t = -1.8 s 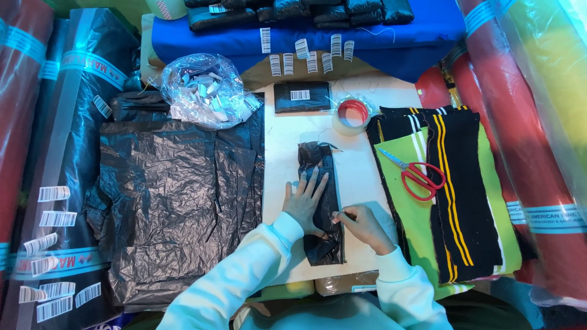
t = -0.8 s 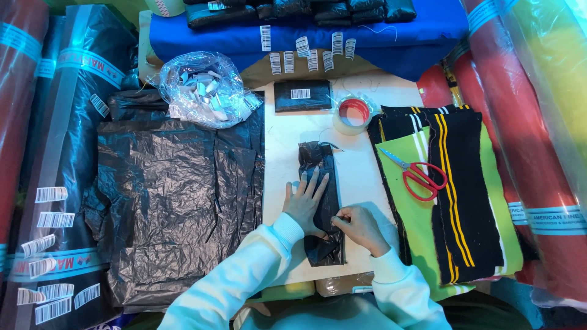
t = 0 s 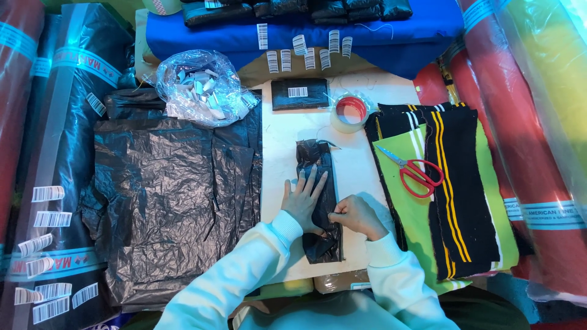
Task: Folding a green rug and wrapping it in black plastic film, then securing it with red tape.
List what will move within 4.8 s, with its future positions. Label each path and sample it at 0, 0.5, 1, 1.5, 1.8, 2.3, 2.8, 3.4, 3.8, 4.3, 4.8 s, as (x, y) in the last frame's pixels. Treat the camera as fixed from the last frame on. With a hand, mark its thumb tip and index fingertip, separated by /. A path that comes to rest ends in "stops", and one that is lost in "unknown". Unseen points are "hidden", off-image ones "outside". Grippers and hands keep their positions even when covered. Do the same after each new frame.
left hand: (322, 235)/(326, 175) (323, 235)/(325, 175) (322, 235)/(325, 176) (323, 235)/(327, 175) (324, 235)/(327, 176) (321, 236)/(326, 175) (327, 240)/(315, 189) (337, 288)/(330, 243) (335, 288)/(331, 245) (323, 248)/(318, 238) (303, 233)/(298, 231)
right hand: (326, 214)/(337, 223) (327, 216)/(330, 230) (338, 215)/(333, 224) (331, 216)/(330, 226) (331, 207)/(329, 218) (330, 209)/(329, 219) (347, 215)/(344, 224) (309, 201)/(298, 185) (300, 157)/(291, 139) (329, 158)/(329, 150) (326, 209)/(344, 175)

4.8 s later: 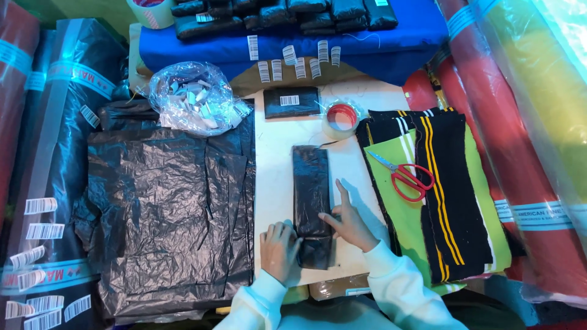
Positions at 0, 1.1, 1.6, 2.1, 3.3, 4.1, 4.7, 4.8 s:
long package wrapped in black plastic: (313, 206) (299, 197) (296, 188) (297, 190) (294, 176) stops
left hand: (299, 239)/(293, 237) (270, 170)/(272, 161) (326, 219)/(329, 192) (323, 220)/(335, 200) (311, 205)/(311, 201) (310, 212)/(316, 205) stops
right hand: (321, 214)/(338, 180) (336, 204)/(336, 200) (315, 229)/(323, 200) (340, 214)/(345, 204) (324, 203)/(328, 193) (332, 200)/(329, 201) (327, 210)/(325, 204) (320, 220)/(316, 213)

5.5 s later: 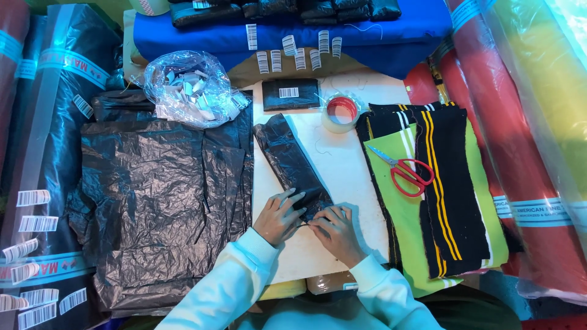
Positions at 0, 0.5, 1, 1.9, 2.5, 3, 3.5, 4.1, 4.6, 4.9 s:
left hand: (301, 220)/(301, 212) (304, 217)/(297, 217) (297, 212)/(295, 210) (306, 219)/(303, 216) (305, 209)/(302, 208) (306, 209)/(302, 207) (300, 210)/(300, 195) (296, 206)/(301, 200) (295, 224)/(300, 213) (292, 222)/(292, 212)
right hand: (310, 226)/(312, 225) (316, 214)/(316, 213) (308, 226)/(310, 223) (306, 229)/(311, 204) (317, 214)/(320, 216) (316, 211)/(322, 214) (314, 206)/(323, 213) (314, 204)/(322, 213) (316, 207)/(323, 213) (314, 209)/(323, 211)

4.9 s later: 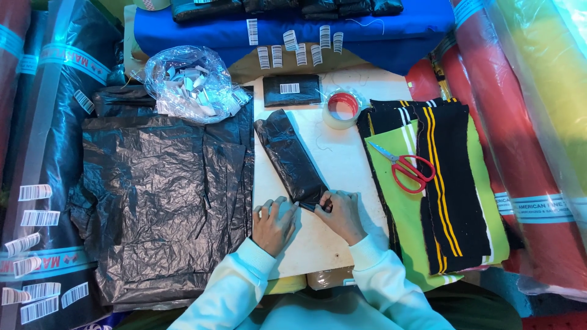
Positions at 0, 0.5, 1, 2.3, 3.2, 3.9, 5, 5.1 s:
left hand: (292, 218)/(292, 209) (290, 216)/(289, 212) (290, 204)/(288, 202) (317, 226)/(315, 218) (318, 223)/(317, 217) (320, 221)/(316, 215) (311, 214)/(311, 210) (312, 211)/(311, 208)
right hand: (314, 206)/(323, 207) (319, 206)/(327, 193) (319, 203)/(306, 204) (318, 200)/(322, 198) (322, 194)/(327, 193) (322, 203)/(328, 203) (319, 211)/(329, 208) (319, 214)/(328, 214)

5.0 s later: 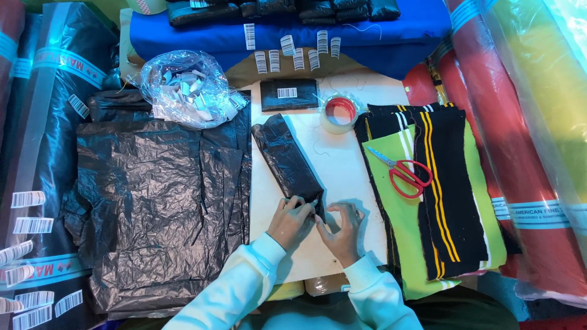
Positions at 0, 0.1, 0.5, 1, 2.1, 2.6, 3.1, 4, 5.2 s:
left hand: (310, 218)/(310, 214) (310, 215)/(310, 213) (312, 210)/(309, 206) (313, 213)/(306, 214) (315, 213)/(306, 216) (313, 210)/(303, 209) (310, 205)/(303, 206) (312, 211)/(304, 207) (310, 212)/(298, 215)
right hand: (318, 216)/(327, 213) (318, 219)/(327, 219) (321, 222)/(318, 220) (325, 212)/(325, 212) (316, 195)/(319, 200) (317, 197)/(320, 198) (316, 198)/(315, 198) (317, 201)/(320, 198) (313, 204)/(314, 203)

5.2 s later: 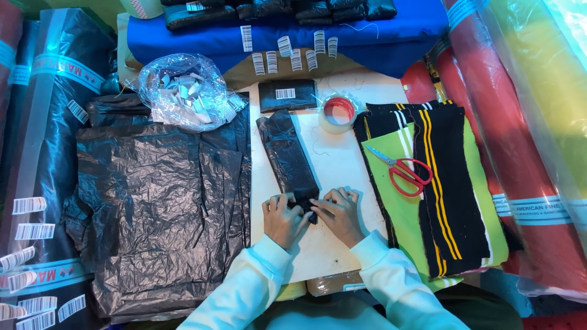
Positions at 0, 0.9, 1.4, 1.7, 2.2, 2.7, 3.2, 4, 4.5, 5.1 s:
left hand: (309, 213)/(297, 216) (306, 217)/(302, 216) (309, 221)/(302, 218) (309, 217)/(303, 217) (314, 219)/(306, 217) (305, 210)/(299, 214) (303, 208)/(295, 213) (300, 221)/(295, 220) (295, 230)/(294, 218) (295, 234)/(296, 221)
right hand: (312, 205)/(313, 204) (311, 219)/(315, 199) (317, 217)/(316, 203) (319, 215)/(312, 212) (317, 215)/(316, 214) (312, 206)/(313, 208) (311, 203)/(313, 200) (306, 208)/(308, 204) stops

